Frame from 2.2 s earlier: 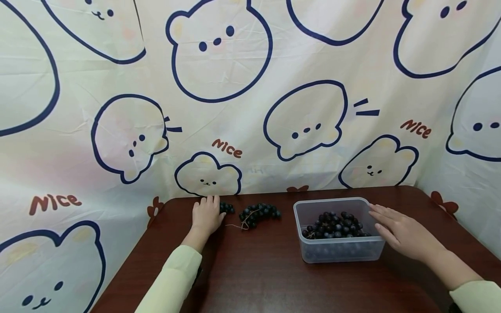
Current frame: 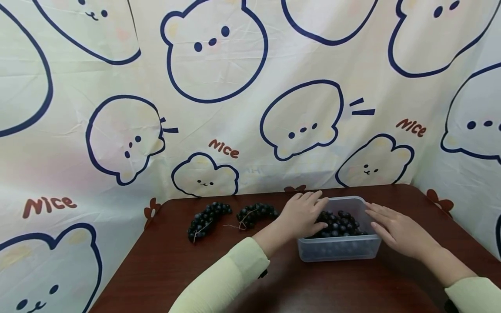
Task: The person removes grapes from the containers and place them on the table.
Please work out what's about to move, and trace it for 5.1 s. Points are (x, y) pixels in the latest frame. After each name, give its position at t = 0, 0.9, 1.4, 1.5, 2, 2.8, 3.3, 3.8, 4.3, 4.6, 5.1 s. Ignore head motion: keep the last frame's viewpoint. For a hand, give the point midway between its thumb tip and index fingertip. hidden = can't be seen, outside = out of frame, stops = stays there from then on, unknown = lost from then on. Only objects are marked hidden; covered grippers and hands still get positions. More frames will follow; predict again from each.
left hand: (323, 212) (332, 215) (332, 218) (332, 218) (328, 220) (321, 225) (320, 222) (320, 220) (323, 219) (327, 211) (334, 202)

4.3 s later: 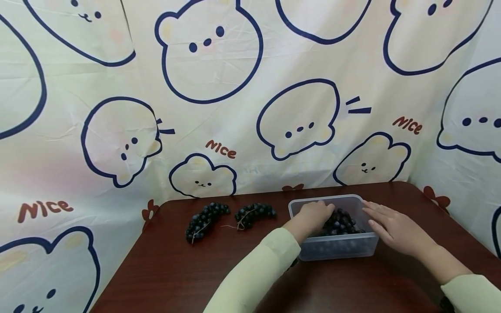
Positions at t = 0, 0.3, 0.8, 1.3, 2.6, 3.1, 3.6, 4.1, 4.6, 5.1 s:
large dark purple grape bunch: (335, 223) (336, 221) (336, 219) (335, 215) (329, 208) (323, 201) (309, 192) (293, 189) (279, 191) (263, 200)
left hand: (321, 218) (324, 210) (331, 201) (327, 193) (325, 185) (317, 178) (301, 170) (284, 170) (268, 173) (252, 182)

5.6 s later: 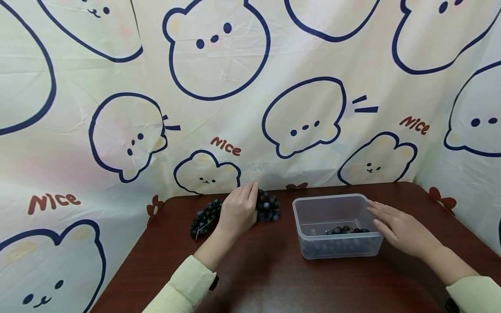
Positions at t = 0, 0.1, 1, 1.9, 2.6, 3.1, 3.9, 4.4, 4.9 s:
large dark purple grape bunch: (262, 207) (262, 209) (272, 221) (264, 234) (260, 242) (259, 247) (258, 251) stops
left hand: (250, 190) (250, 192) (257, 207) (246, 234) (243, 238) (245, 242) (245, 248) (246, 245) (255, 236)

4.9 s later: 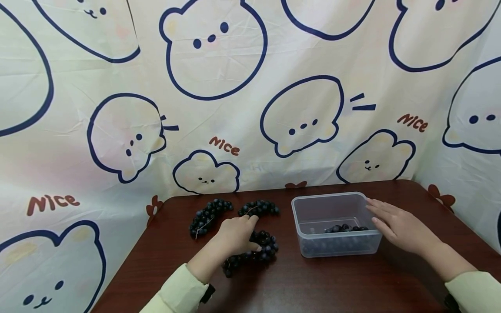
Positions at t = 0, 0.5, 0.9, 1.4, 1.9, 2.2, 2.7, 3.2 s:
left hand: (254, 235) (275, 224) (293, 217) (313, 213) (324, 210) (332, 214) (337, 224) (340, 230)

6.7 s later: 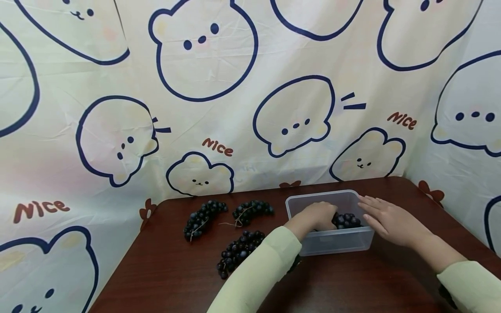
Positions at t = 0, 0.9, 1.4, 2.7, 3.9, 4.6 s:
dark purple grape bunch with long stem: (340, 225) (338, 218) (337, 211) (324, 197) (277, 186) (247, 191)
left hand: (332, 221) (331, 213) (331, 206) (323, 184) (272, 176) (238, 183)

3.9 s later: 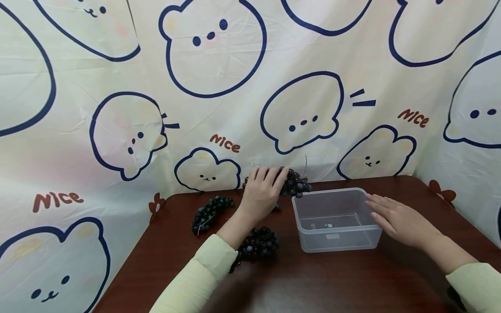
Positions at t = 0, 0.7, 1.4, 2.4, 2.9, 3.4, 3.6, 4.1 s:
dark purple grape bunch with long stem: (283, 183) (254, 187) (228, 198) (207, 218) (205, 233) (202, 241) (201, 248) (200, 251)
left hand: (279, 173) (245, 179) (218, 190) (194, 211) (196, 223) (193, 231) (193, 234) (192, 240)

